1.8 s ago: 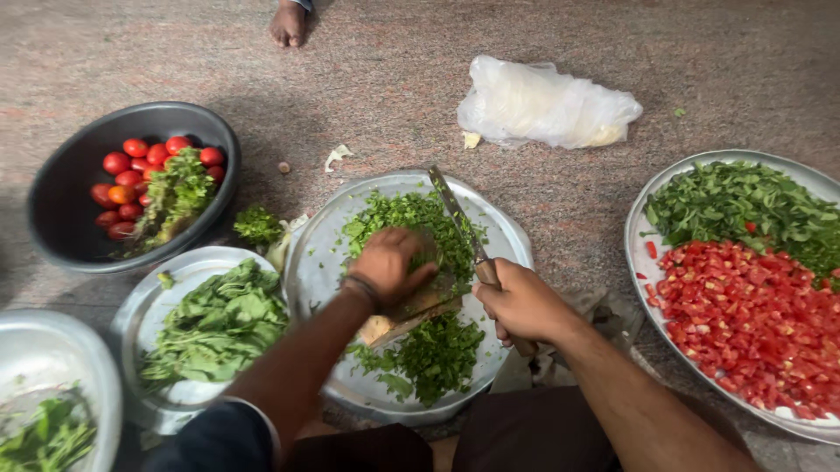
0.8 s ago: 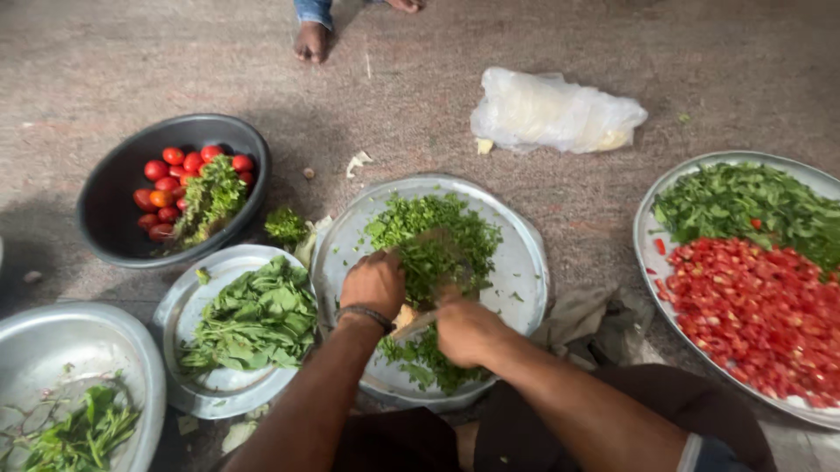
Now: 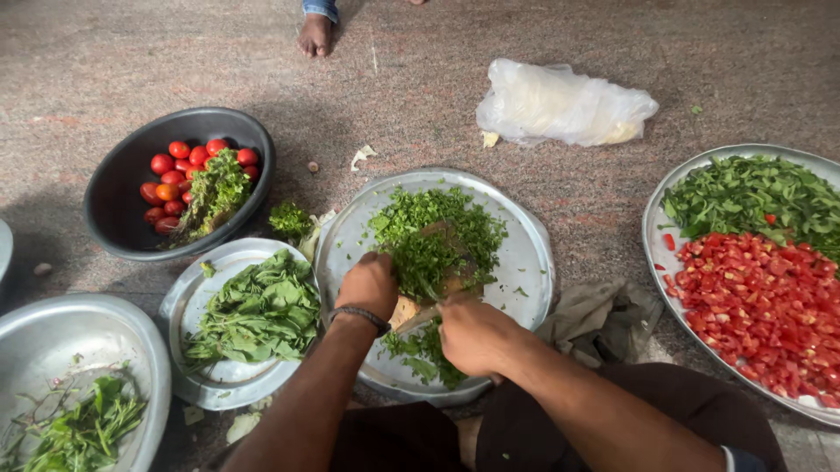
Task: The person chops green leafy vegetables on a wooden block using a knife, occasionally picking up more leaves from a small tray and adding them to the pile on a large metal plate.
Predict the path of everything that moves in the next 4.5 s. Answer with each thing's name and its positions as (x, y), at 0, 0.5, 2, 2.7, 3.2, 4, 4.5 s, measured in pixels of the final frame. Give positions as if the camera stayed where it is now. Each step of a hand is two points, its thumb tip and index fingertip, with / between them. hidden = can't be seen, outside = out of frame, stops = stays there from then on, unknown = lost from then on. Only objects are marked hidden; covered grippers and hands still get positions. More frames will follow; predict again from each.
knife with wooden handle: (440, 298) (483, 274) (466, 280) (465, 268) (457, 291) (456, 293) (474, 283)
bunch of leafy greens: hidden hidden (235, 311) (408, 261) (416, 249) stops
left hand: (386, 273)/(388, 269) (413, 265)/(381, 230) (215, 346)/(212, 318) (378, 281)/(373, 274) (395, 282)/(384, 274) (397, 291)/(379, 271) (391, 268)/(385, 259)
right hand: (453, 336)/(454, 323) (494, 304)/(498, 302) (472, 308)/(486, 310) (471, 290)/(475, 288) (463, 313)/(467, 316) (459, 317)/(465, 325) (480, 309)/(481, 308)

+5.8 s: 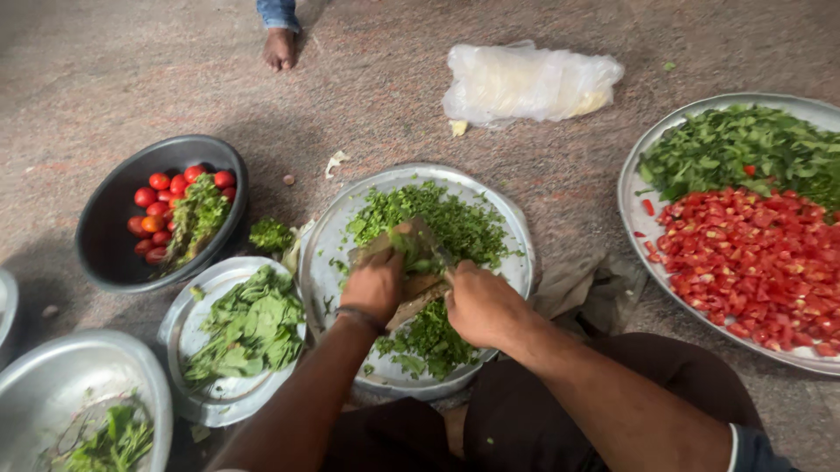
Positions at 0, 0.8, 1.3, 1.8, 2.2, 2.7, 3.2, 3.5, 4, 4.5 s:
knife with wooden handle: (446, 262) (441, 267) (441, 266) (440, 270) (429, 269) (427, 275) (423, 275) (418, 280) (417, 286) (409, 294)
left hand: (395, 273)/(401, 255) (393, 257)/(396, 254) (393, 257)/(395, 253) (391, 256)/(393, 255) (386, 273)/(387, 270) (390, 281)/(377, 278) (385, 285)/(377, 265) (386, 278)/(373, 273) (378, 284)/(373, 278) (374, 285)/(372, 279)
right hand: (456, 300)/(467, 296) (456, 319)/(459, 292) (452, 322)/(452, 294) (444, 320)/(443, 292) (446, 307)/(442, 278) (436, 322)/(438, 298) (443, 322)/(440, 285) (444, 318)/(443, 285) (442, 320)/(438, 299) (437, 333)/(440, 323)

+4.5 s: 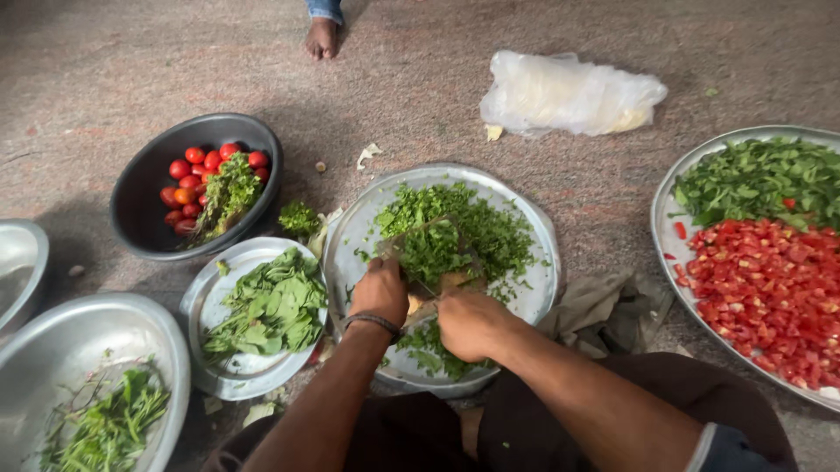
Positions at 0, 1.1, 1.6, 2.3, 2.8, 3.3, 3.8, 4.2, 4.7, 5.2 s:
knife with wooden handle: (432, 291) (436, 281) (452, 268) (488, 239) (527, 227) (517, 210) (475, 262) (463, 270) (459, 291) (444, 288)
bunch of leafy greens: (427, 253) (429, 256) (437, 248) (430, 254) (479, 259) (479, 248) (442, 255) (439, 253) (435, 250) (428, 255)
left hand: (397, 278)/(396, 272) (402, 289)/(391, 274) (404, 281)/(398, 265) (138, 402)/(105, 390) (472, 291)/(497, 231) (467, 274)/(480, 227) (429, 247)/(420, 226) (420, 261)/(416, 242) (412, 262)/(409, 248) (402, 265)/(399, 259)
right hand: (457, 332)/(459, 323) (445, 309)/(457, 296) (458, 295)/(468, 295) (486, 263)/(499, 261) (517, 255)/(530, 257) (510, 237)/(521, 237) (473, 286)/(485, 285) (471, 312)/(471, 289) (470, 325)/(471, 302) (450, 323)/(453, 306)

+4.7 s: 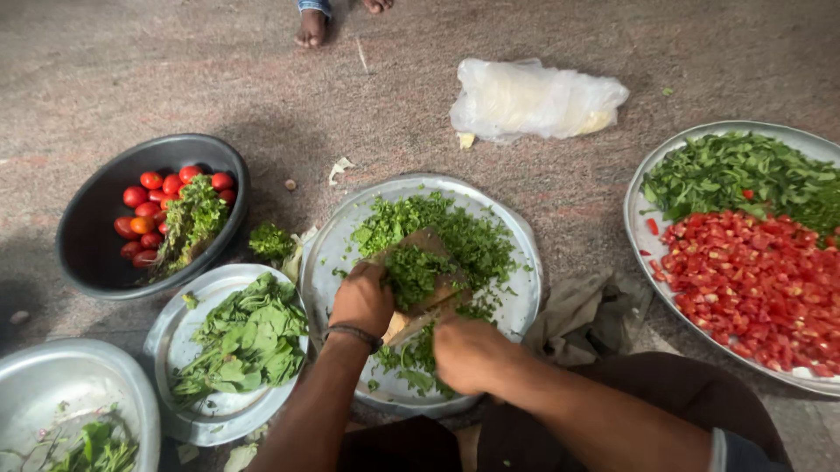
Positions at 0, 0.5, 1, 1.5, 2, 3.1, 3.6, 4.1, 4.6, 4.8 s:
knife with wooden handle: (438, 315) (423, 313) (438, 304) (451, 290) (465, 276) (427, 297) (426, 300) (447, 284) (446, 272) (445, 286)
bunch of broad green leaves: hidden hidden hidden (230, 357) (203, 336) (400, 265) (394, 270) (400, 262) (408, 258) (404, 270)
left hand: (388, 288)/(384, 274) (377, 292)/(374, 285) (183, 337)/(179, 335) (198, 408)/(198, 376) (189, 402)/(159, 393) (363, 287)/(351, 278) (353, 296)/(346, 305) (446, 328)/(457, 283) (378, 298)/(371, 275) (371, 295)/(369, 272)
right hand: (452, 349)/(451, 325) (431, 349)/(433, 330) (446, 322)/(459, 321) (458, 310)/(470, 317) (466, 295)/(480, 305) (419, 311)/(430, 319) (421, 316)/(432, 323) (415, 299)/(409, 306) (439, 296)/(449, 298) (448, 303)/(455, 307)

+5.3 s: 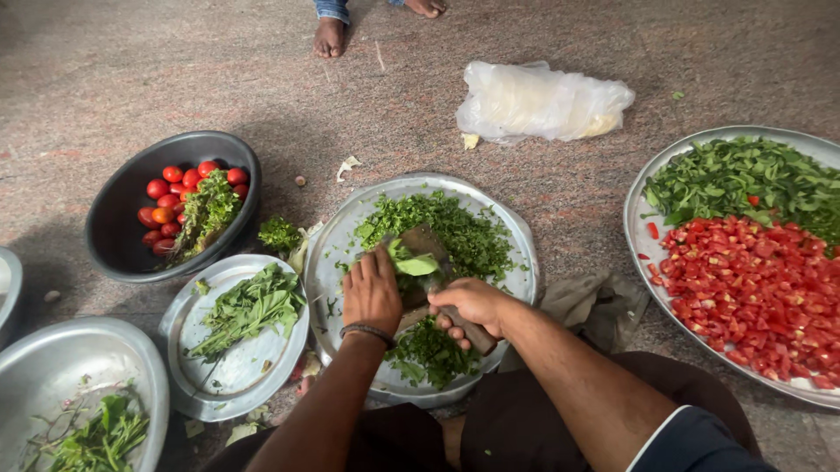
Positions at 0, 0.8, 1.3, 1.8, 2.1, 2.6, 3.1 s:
knife with wooden handle: (438, 296) (449, 263) (450, 280) stops
bunch of broad green leaves: (406, 264) (417, 264) (412, 259) (419, 257) stops
left hand: (388, 277)/(378, 240) (408, 277)/(387, 242) (402, 264)/(393, 262) (399, 266)/(393, 258) (398, 267)/(394, 260) stops
right hand: (432, 292)/(437, 307) (449, 285)/(457, 294) (467, 333)/(472, 305) (460, 326)/(463, 302) (459, 326)/(459, 306) (454, 329)/(453, 304) (450, 328)/(446, 301)

